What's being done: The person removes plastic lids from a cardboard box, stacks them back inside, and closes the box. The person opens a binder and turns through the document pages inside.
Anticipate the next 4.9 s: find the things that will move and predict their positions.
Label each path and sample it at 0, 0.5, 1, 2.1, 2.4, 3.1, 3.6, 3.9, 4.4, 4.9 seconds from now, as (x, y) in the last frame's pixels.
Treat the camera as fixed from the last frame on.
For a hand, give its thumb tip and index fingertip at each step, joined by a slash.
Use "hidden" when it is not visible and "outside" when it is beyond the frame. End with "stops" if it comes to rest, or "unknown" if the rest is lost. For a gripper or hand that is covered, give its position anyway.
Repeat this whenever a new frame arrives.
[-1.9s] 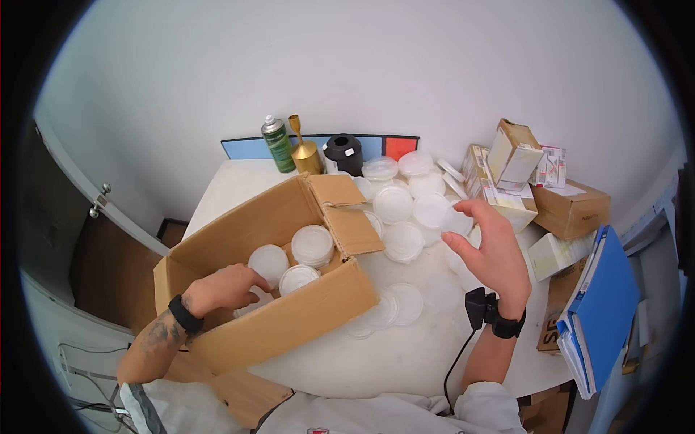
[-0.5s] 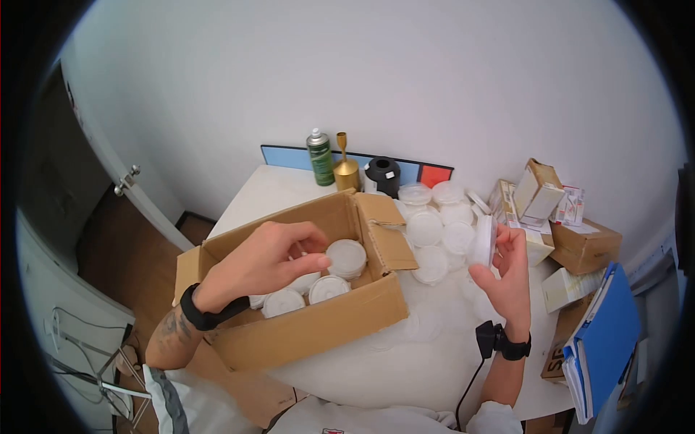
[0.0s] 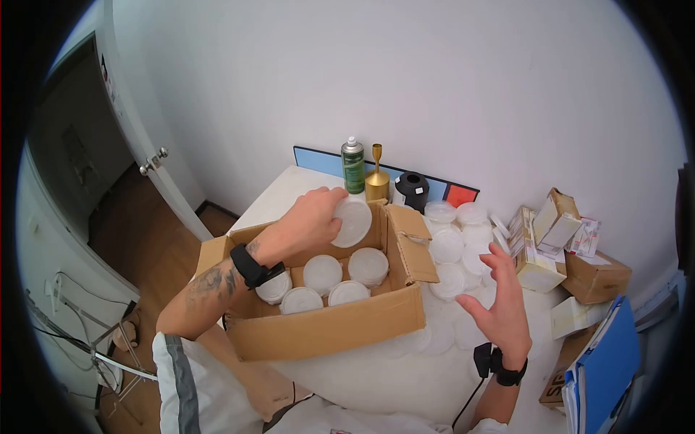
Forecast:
stack of translucent plastic lids: (351, 222) (372, 259) stops
stack of translucent plastic lids: hidden hidden hidden hidden hidden (485, 258) (476, 258) (465, 236) (390, 244) (393, 252)
left hand: (337, 217)/(341, 192) (367, 263)/(352, 245) (361, 273)/(351, 249) (349, 263)/(341, 238) (354, 269)/(346, 243) (355, 274)/(352, 249) (358, 264)/(355, 242) (388, 237)/(394, 217) (373, 210)/(399, 223) (388, 234)/(403, 245)
right hand: (458, 301)/(484, 260) (499, 291)/(517, 265) (453, 294)/(463, 270) (448, 258)/(452, 240) (444, 265)/(444, 242) (493, 249)/(505, 248) (476, 257)/(492, 248) (468, 245)/(493, 226) (394, 263)/(408, 221) (391, 266)/(408, 221)

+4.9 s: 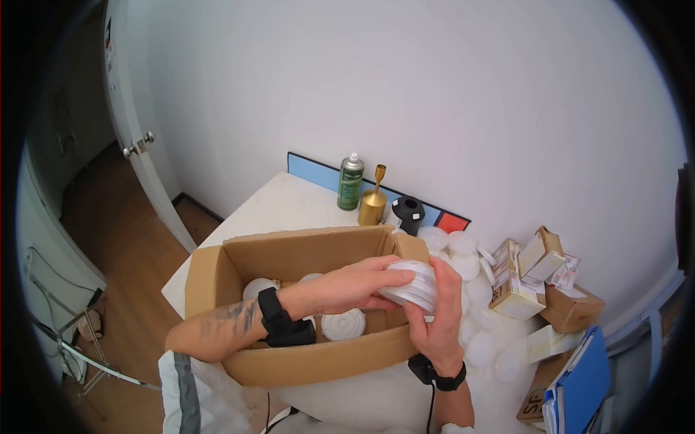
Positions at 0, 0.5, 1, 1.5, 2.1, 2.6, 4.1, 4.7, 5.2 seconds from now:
stack of translucent plastic lids: (412, 285) (410, 284) (320, 286) (324, 294) (327, 297) hidden (312, 295) stops
stack of translucent plastic lids: hidden hidden hidden hidden (458, 254) (458, 258) (398, 289) (376, 292) (262, 298)
left hand: (410, 268)/(416, 276) (405, 285)/(408, 255) (318, 276)/(318, 266) (324, 298)/(319, 273) (317, 297)/(324, 280) (315, 302)/(330, 283) (384, 271)/(381, 266) (361, 283)/(366, 267) (255, 279)/(263, 274)
right hand: (408, 298)/(435, 259) (407, 296)/(430, 265) (416, 309)/(438, 267) (483, 282)/(495, 272) (458, 255)/(458, 245) (464, 250)/(465, 239) (420, 311)/(421, 307) (415, 325)/(432, 283) (449, 323)/(450, 297)

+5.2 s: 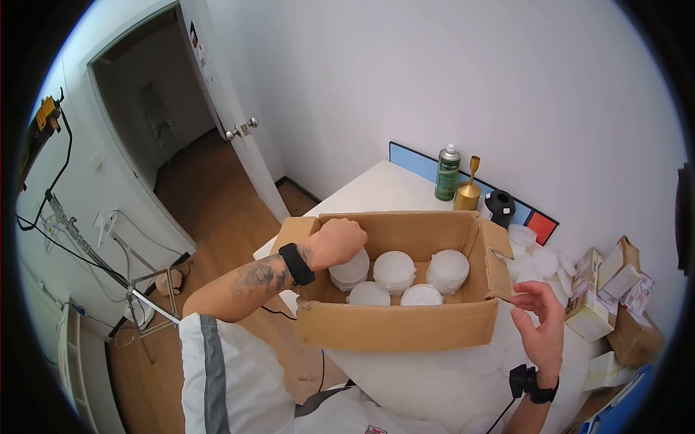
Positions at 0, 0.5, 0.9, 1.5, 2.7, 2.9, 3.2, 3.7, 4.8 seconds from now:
translucent round plastic lid: hidden hidden hidden hidden outside hidden hidden hidden (364, 396)
left hand: (345, 248)/(354, 244) (347, 274)/(356, 267) (385, 261)/(380, 251) (399, 368)/(427, 355) outside outside unknown
right hand: (515, 314)/(522, 287) (517, 359)/(528, 332) (467, 433)/(479, 398) (560, 377)/(589, 350) outside (459, 429)/(462, 428) unknown

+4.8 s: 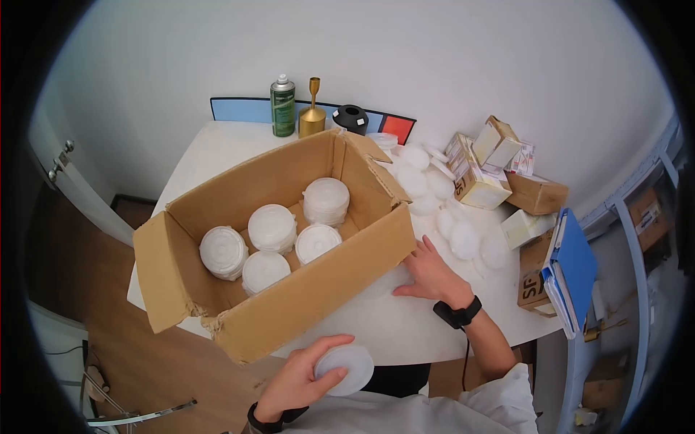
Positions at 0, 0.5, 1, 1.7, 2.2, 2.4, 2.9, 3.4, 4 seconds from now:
translucent round plastic lid: (344, 369) (343, 351) hidden hidden hidden hidden hidden hidden hidden
stack of translucent plastic lids: hidden (414, 276) (374, 331) (341, 271) (268, 275) stops
left hand: (346, 371)/(351, 340) (345, 345)/(352, 317) (350, 312)/(359, 316) (351, 344)/(357, 324) (327, 340)/(355, 322) (335, 349)/(361, 329) (348, 333)/(355, 320) (389, 300)/(385, 269) (403, 280)/(389, 264)
right hand: (400, 284)/(401, 253) (406, 287)/(407, 256) (363, 356)/(374, 314) (309, 334)/(314, 254) (270, 287)/(242, 260) (273, 284)/(246, 257) (267, 250)/(247, 227) (449, 241)/(447, 225) (448, 250)/(455, 235)

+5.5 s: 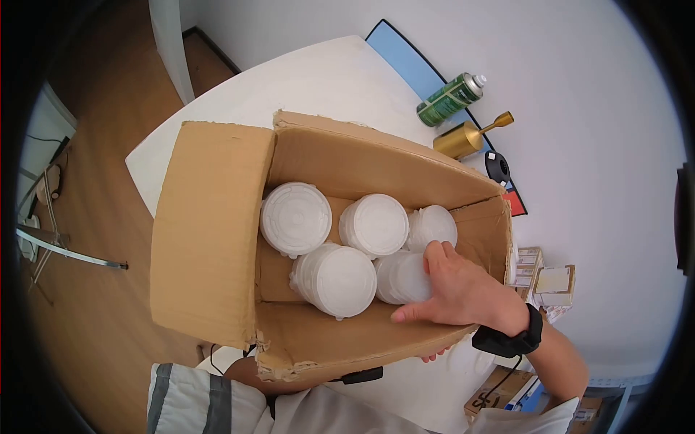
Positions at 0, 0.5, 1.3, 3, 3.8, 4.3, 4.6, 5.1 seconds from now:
stack of translucent plastic lids: hidden hidden (456, 363) (530, 358) (435, 228) (425, 233) (443, 226) (443, 226)
left hand: (417, 305)/(419, 308) (405, 309)/(404, 314) (480, 350)/(483, 330) (475, 315)/(474, 299) (452, 290)/(453, 273) (443, 276)/(444, 257) (461, 308)/(466, 291) (481, 327)/(485, 313)
right hand: (403, 313)/(436, 263) (420, 305)/(424, 290) (450, 372)/(476, 362) (530, 359)/(540, 360) (448, 266)/(447, 219) (440, 254)/(427, 210) (543, 262)/(560, 219) (494, 341)/(494, 333)

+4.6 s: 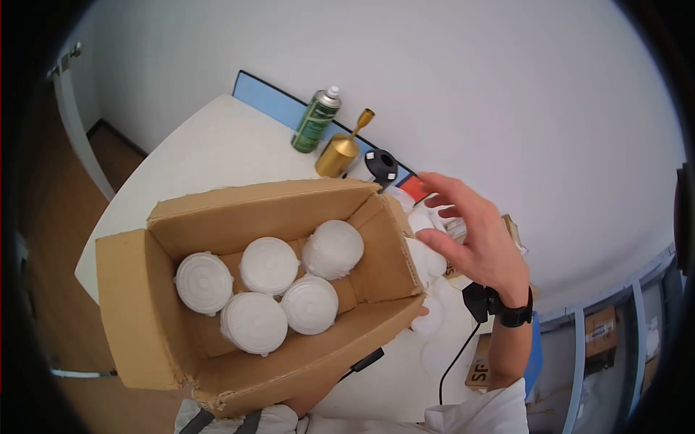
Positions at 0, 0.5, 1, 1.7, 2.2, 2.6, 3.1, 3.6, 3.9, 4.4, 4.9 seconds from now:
stack of translucent plastic lids: (427, 315) (428, 318) (421, 312) (431, 312) (433, 305) (434, 307) (437, 318) (279, 263) (265, 260) (271, 262) (271, 262)
left hand: (403, 302)/(402, 285) (430, 312)/(430, 298) (431, 304)/(434, 291) (432, 297)/(439, 294) (427, 289)/(433, 286) (428, 290)/(432, 298) (422, 295)/(420, 293) (365, 278)/(362, 274) (339, 274)/(335, 270) (413, 283)/(412, 276) (434, 276)/(445, 252)
right hand: (417, 243)/(419, 194) (446, 320)/(447, 311) (447, 323)/(455, 319) (438, 315)/(450, 310) (440, 313)/(460, 296) (436, 317)/(449, 305) (432, 329)/(450, 319) (289, 296)/(277, 247) (268, 294)/(260, 249) (471, 240)/(479, 207) (440, 302)/(456, 287)

